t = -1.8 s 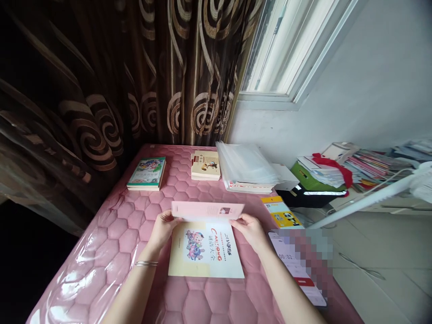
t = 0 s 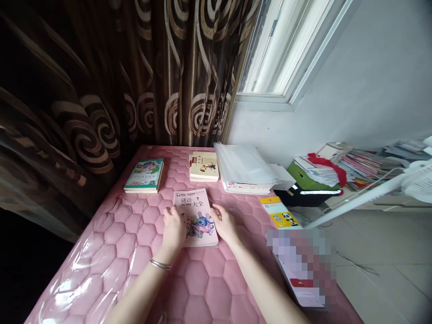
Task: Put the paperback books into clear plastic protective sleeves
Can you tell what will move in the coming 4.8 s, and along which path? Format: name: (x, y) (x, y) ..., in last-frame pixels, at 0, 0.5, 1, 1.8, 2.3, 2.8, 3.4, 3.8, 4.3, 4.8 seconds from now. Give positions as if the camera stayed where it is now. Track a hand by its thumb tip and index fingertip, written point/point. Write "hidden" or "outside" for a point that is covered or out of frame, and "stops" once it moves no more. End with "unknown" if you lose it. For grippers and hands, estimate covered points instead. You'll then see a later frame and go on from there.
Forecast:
pink paperback book: (196, 217) (191, 216) (192, 219) (194, 219) (193, 219) (198, 220) (194, 223) (209, 211) (189, 227) (193, 228)
clear plastic book sleeve: (196, 217) (191, 216) (192, 219) (194, 219) (193, 219) (198, 220) (194, 223) (208, 209) (187, 227) (192, 229)
left hand: (177, 218)/(176, 207) (198, 224)/(202, 208) (174, 211)/(172, 201) (173, 215)/(174, 207) (174, 217)/(175, 208) (175, 216)/(174, 205) (211, 234)/(204, 222) (220, 232)/(214, 211) (173, 245)/(176, 232) (209, 243)/(206, 243)
right hand: (212, 209)/(210, 205) (210, 220)/(206, 212) (209, 219)/(204, 213) (207, 215)/(208, 212) (203, 216)/(208, 215) (206, 217)/(207, 218) (211, 217)/(206, 219) (204, 209)/(209, 218) (173, 234)/(171, 235) (212, 249)/(198, 244)

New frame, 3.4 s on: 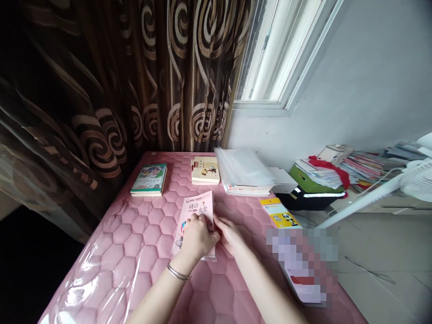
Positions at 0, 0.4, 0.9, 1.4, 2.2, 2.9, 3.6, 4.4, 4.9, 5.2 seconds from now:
pink paperback book: (197, 222) (211, 210) (192, 226) (197, 227) (203, 227) (203, 229) (201, 229) (203, 247) stops
clear plastic book sleeve: (197, 222) (210, 208) (190, 226) (195, 228) (202, 228) (196, 198) (193, 202) (198, 207) (199, 211) (199, 211)
left hand: (213, 233)/(206, 222) (221, 229)/(216, 210) (178, 242)/(181, 231) (212, 242)/(209, 243) (187, 251)/(193, 243) (175, 196)/(175, 198) (171, 216)/(172, 208) (184, 250)/(189, 238) (185, 257)/(191, 256) (182, 233)/(181, 225)
right hand: (213, 216)/(208, 219) (206, 208)/(211, 216) (177, 233)/(176, 235) (215, 247)/(201, 242) (228, 238)/(222, 240) (232, 241)/(224, 233) (228, 242)/(222, 234) (232, 265)/(223, 263) (233, 254)/(228, 260) (236, 229)/(229, 231)

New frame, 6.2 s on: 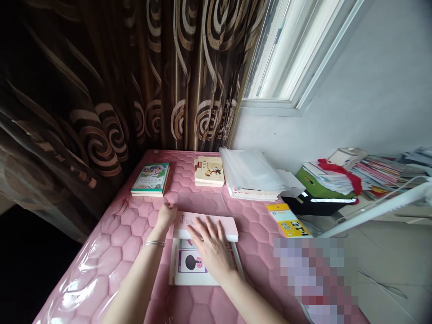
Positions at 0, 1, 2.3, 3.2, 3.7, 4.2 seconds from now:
left hand: (176, 207)/(174, 204) (180, 216)/(180, 203) (183, 214)/(179, 203) stops
right hand: (197, 243)/(187, 227) (194, 238)/(186, 224) (225, 214)/(225, 220) (227, 212)/(227, 211) (228, 216)/(225, 220) (227, 213)/(226, 222)

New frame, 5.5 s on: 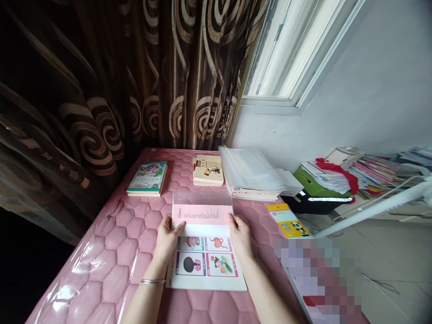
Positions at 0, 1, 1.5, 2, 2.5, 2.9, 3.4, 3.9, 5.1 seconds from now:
left hand: (185, 221)/(180, 217) (183, 218)/(179, 216) (183, 222)/(179, 219) (183, 220)/(180, 220) (185, 222)/(182, 223) (184, 220)/(178, 226) (184, 224)/(182, 220) (181, 220)/(179, 225) (182, 218)/(179, 221)
right hand: (229, 214)/(226, 223) (224, 222)/(223, 222) (223, 222)/(222, 224) (223, 219)/(222, 224) (226, 222)/(224, 226) (225, 219)/(223, 224) (224, 223)/(222, 220) (226, 219)/(222, 222) (225, 219)/(222, 219)

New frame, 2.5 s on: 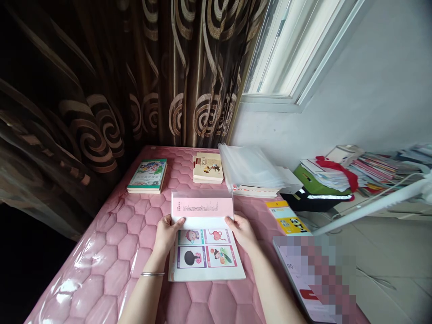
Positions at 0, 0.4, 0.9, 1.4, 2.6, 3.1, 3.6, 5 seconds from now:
pink paperback book: (205, 238) (204, 238) (205, 236) (204, 236) (204, 236) (205, 236) (205, 236) (194, 242)
clear plastic book sleeve: (203, 202) (202, 203) (203, 205) (202, 205) (202, 203) (204, 202) (203, 203) (214, 221)
left hand: (185, 218)/(181, 220) (184, 216)/(178, 222) (184, 221)/(181, 217) (181, 216)/(179, 222) (182, 215)/(179, 217) (180, 212)/(179, 217) (181, 213)/(179, 217) (161, 216)/(161, 217)
right hand: (225, 218)/(223, 222) (224, 216)/(222, 221) (224, 219)/(221, 217) (225, 215)/(222, 219) (224, 215)/(221, 215) (225, 215)/(226, 221) (223, 218)/(223, 217) (220, 236)/(221, 233)

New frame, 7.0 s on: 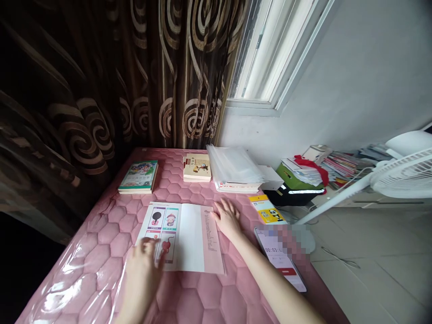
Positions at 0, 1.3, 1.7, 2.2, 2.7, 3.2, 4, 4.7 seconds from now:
pink paperback book: (181, 237) (203, 234) (205, 237) (206, 237) (197, 220) (188, 205) stops
clear plastic book sleeve: (197, 238) (203, 234) (205, 237) (206, 237) (197, 220) (188, 205) stops
left hand: (164, 252)/(160, 243) (217, 263)/(222, 236) (215, 264)/(222, 255) (188, 228)/(186, 229) (182, 211)/(177, 212) (176, 204)/(174, 197) (174, 215)/(181, 213) (185, 226)/(188, 228)
right hand: (215, 213)/(214, 203) (224, 225)/(215, 220) (224, 234)/(220, 230) (224, 234)/(221, 235) unknown

